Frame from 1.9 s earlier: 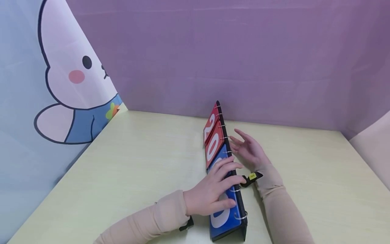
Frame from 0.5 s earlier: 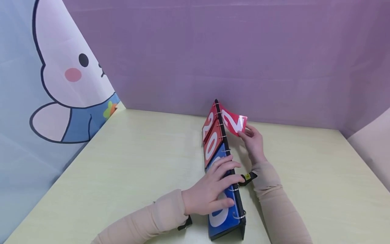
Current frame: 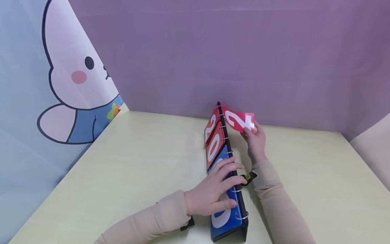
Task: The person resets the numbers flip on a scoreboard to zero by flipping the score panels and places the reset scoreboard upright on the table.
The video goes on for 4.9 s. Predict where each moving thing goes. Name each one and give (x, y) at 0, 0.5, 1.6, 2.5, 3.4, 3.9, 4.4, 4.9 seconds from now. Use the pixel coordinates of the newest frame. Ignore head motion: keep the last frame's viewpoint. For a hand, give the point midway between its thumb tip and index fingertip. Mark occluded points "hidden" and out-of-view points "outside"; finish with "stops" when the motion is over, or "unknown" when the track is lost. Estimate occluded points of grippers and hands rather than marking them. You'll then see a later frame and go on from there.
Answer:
red flip card printed 2 and 1: (238, 120) (242, 100) (196, 112) (212, 126) stops
red flip card printed 1 and 0: hidden hidden hidden hidden hidden (233, 127) (232, 123) (239, 112)
right hand: (247, 123) (256, 94) (209, 121) (216, 109) (237, 132) (241, 137) (241, 134) (253, 114)

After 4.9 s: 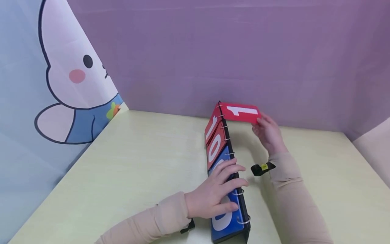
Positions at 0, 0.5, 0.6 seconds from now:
red flip card printed 1 and 0: (240, 113) (242, 99) (239, 97)
right hand: (254, 114) (254, 88) (250, 87)

